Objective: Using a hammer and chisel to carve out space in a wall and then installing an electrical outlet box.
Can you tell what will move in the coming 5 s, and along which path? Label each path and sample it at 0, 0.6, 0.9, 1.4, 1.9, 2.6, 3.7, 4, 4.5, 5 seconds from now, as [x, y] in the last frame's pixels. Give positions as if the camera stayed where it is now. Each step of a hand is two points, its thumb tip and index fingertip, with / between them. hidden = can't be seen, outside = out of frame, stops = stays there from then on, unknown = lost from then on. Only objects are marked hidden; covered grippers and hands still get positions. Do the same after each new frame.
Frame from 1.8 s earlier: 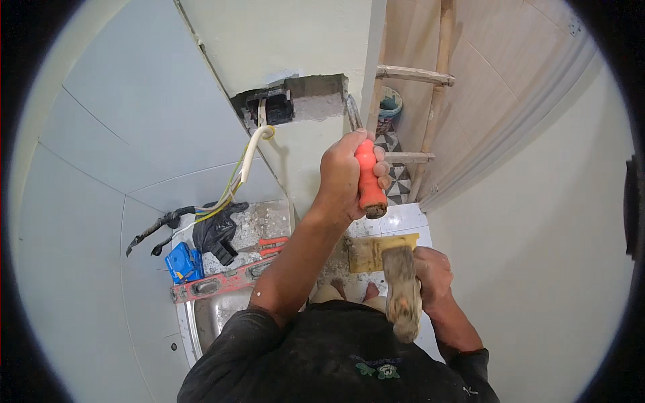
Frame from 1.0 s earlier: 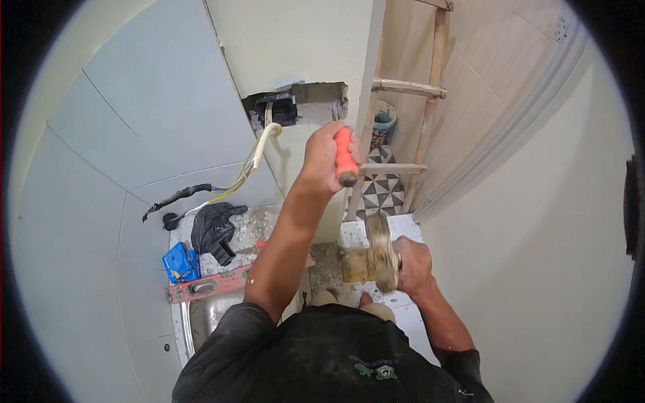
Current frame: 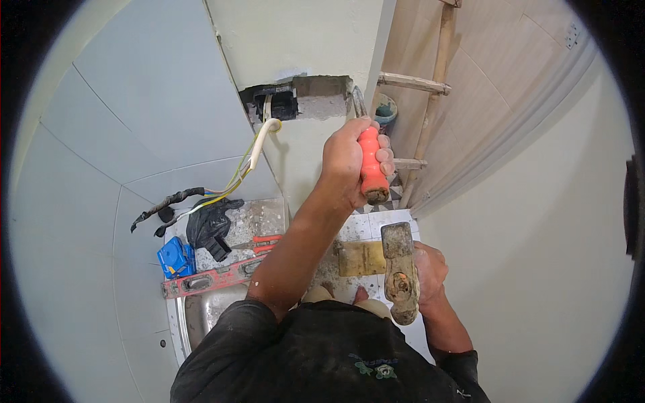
orange-handled chisel: [369, 146] [367, 144] [368, 144] [373, 141] [375, 140] [366, 135] [359, 137] [363, 131] [340, 139] [349, 134]
hammer: [402, 277] [395, 250] [387, 249] [404, 242] [408, 238] [393, 234] [395, 261] [388, 244] [397, 291] [389, 260]
left hand: [367, 120]/[373, 128] [365, 118]/[371, 125] [367, 118]/[372, 125] [370, 114]/[375, 120] [372, 115]/[377, 121] [363, 112]/[368, 118] [358, 112]/[365, 119] [361, 108]/[367, 117] [339, 115]/[346, 124] [351, 110]/[356, 119]
right hand: [389, 267]/[405, 258] [385, 267]/[399, 254] [381, 257]/[397, 250] [388, 250]/[405, 241] [388, 253]/[405, 244] [386, 246]/[399, 245] [375, 263]/[389, 253] [385, 259]/[389, 247] [368, 284]/[389, 265] [362, 266]/[381, 248]

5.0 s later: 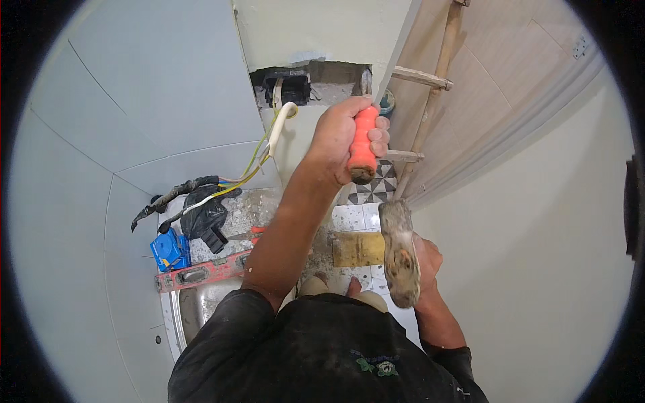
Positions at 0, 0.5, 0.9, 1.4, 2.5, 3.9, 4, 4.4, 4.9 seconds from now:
orange-handled chisel: [365, 125] [359, 139] [356, 134] [353, 157] [359, 157] [373, 154] stops
hammer: [401, 256] [395, 257] [391, 271] [385, 250] [376, 266] [393, 256] [390, 255] [397, 268] [393, 270]
left hand: [368, 100]/[373, 110] [361, 116]/[367, 127] [360, 109]/[367, 119] [357, 132]/[364, 142] [354, 136]/[369, 143] [376, 133]/[380, 139] stops
right hand: [374, 261]/[393, 243] [375, 259]/[389, 241] [370, 258]/[388, 243] [377, 259]/[382, 243] [376, 278]/[384, 256] [387, 260]/[397, 241] [386, 265]/[395, 244] [389, 262]/[399, 245] [390, 264]/[396, 249]

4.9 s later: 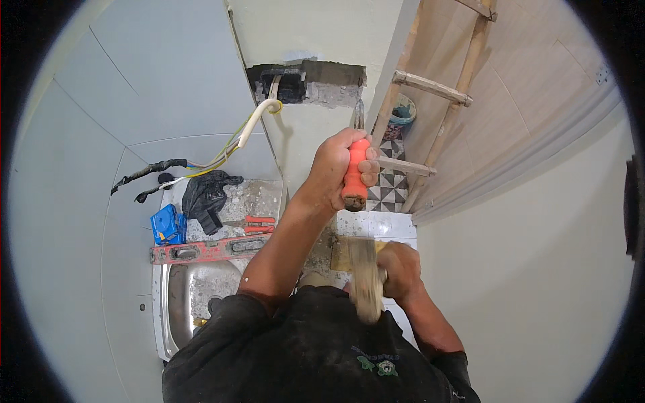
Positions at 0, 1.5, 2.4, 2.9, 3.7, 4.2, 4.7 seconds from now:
orange-handled chisel: [357, 155] [328, 150] [336, 144] [332, 145] [327, 142] [309, 136] [306, 140]
hammer: [368, 278] [373, 259] [329, 273] [320, 252] [336, 244] [341, 250] [358, 262]
left hand: [363, 132]/[370, 141] [334, 127]/[343, 138] [345, 124]/[350, 133] [343, 126]/[347, 134] [336, 124]/[342, 137] [312, 112]/[319, 126] [311, 120]/[319, 134]
right hand: [366, 272]/[374, 258] [376, 269]/[379, 253] [336, 270]/[340, 248] [325, 263]/[342, 242] [334, 261]/[346, 242] [344, 266]/[349, 250] [361, 278]/[365, 265]

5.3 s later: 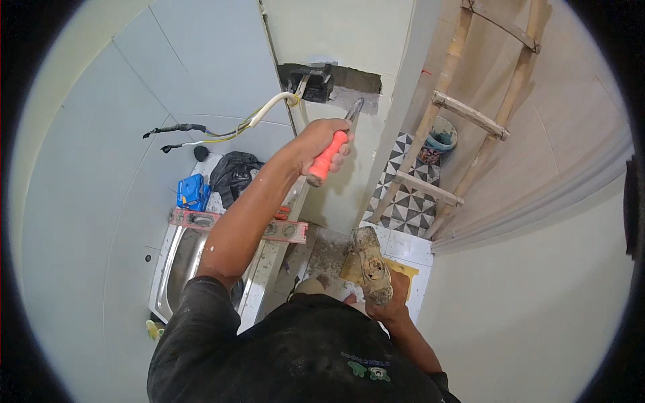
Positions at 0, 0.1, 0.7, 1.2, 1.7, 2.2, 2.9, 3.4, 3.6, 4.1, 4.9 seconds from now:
orange-handled chisel: [337, 142] [336, 136] [330, 149] [339, 136] [338, 133] [359, 150] [340, 153] [293, 220] [268, 244] [266, 193] [254, 200]
hammer: [374, 267] [376, 266] [366, 267] [356, 259] [353, 255] [368, 261] [359, 262] [334, 239] [298, 225] [275, 185] [262, 185]
left hand: [349, 123]/[349, 138] [351, 116]/[350, 131] [353, 132]/[346, 149] [355, 115]/[349, 134] [343, 111]/[350, 125] [364, 123]/[366, 136] [361, 136]/[352, 150] [301, 209]/[303, 221] [274, 241]/[277, 235] [274, 189]/[265, 193] [259, 191]/[247, 197]
right hand: [354, 285]/[366, 272] [357, 282]/[368, 270] [351, 291]/[357, 275] [353, 276]/[352, 283] [348, 275]/[351, 284] [360, 280]/[361, 285] [351, 284]/[352, 285] [346, 262]/[347, 265] [319, 238]/[326, 236] [282, 191]/[289, 187] [267, 197]/[270, 189]

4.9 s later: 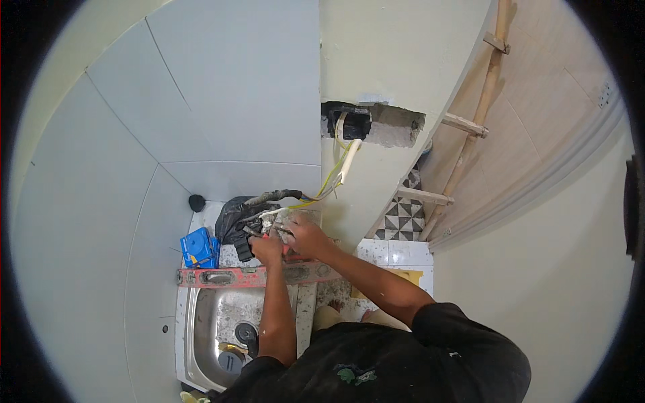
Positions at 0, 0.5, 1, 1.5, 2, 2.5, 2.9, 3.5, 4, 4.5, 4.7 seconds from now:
hammer: [285, 228] [299, 231] stops
black plastic outlet box: [244, 250] [244, 250] [277, 234] [391, 197] [398, 127] [397, 125] [398, 125] [398, 126] [395, 122] stops
left hand: [272, 232]/[258, 240] [256, 252]/[221, 255] [267, 245]/[264, 235] [382, 213]/[369, 192] [395, 163]/[376, 136] [395, 162]/[376, 132] [391, 145]/[378, 132] [379, 143]/[377, 138] [383, 155]/[373, 141] [410, 196]/[392, 188] [412, 161]/[389, 152]
right hand: [287, 238]/[288, 229] [369, 281]/[369, 274] [370, 287]/[370, 273] [395, 226]/[414, 179] [404, 152]/[414, 121] [403, 148]/[412, 118] [405, 149]/[416, 118] [411, 124]/[415, 117] [420, 123]/[415, 110] [423, 115]/[418, 101] [419, 114]/[413, 100]

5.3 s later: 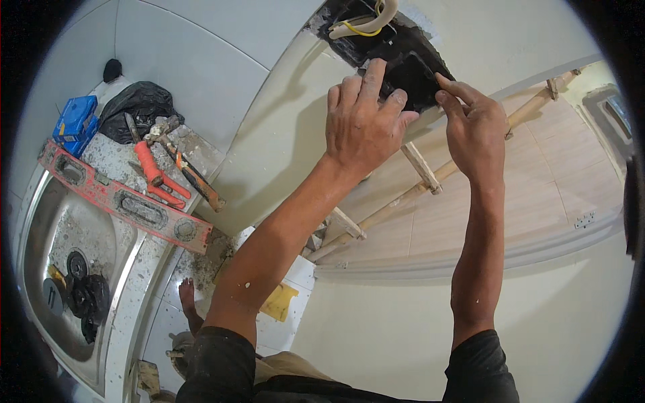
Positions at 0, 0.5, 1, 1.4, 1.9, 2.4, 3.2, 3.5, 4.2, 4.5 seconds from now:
black plastic outlet box: [413, 76] [406, 76] [397, 93] [385, 102] [397, 86] [402, 60] [408, 101] [190, 130] [133, 134] [117, 139]
red spirit level: [109, 193] [109, 193] [109, 193] [109, 193] [109, 193] [109, 193] [109, 193] [109, 193] [135, 221] [219, 271]
left hand: [407, 117]/[402, 96] [401, 114]/[397, 109] [396, 129]/[395, 113] [390, 136]/[392, 122] [400, 115]/[394, 104] [399, 133]/[390, 74] [380, 118]/[384, 99] [173, 152]/[174, 135] [119, 136]/[120, 136] [107, 149]/[102, 144]
right hand: [444, 93]/[442, 79] [437, 85]/[441, 88] [428, 106]/[439, 137] [418, 112]/[416, 148] [433, 99]/[432, 112] [395, 47]/[405, 67] [430, 87]/[446, 101] [242, 209]/[247, 204] [158, 261]/[168, 218] [250, 321]/[267, 295]

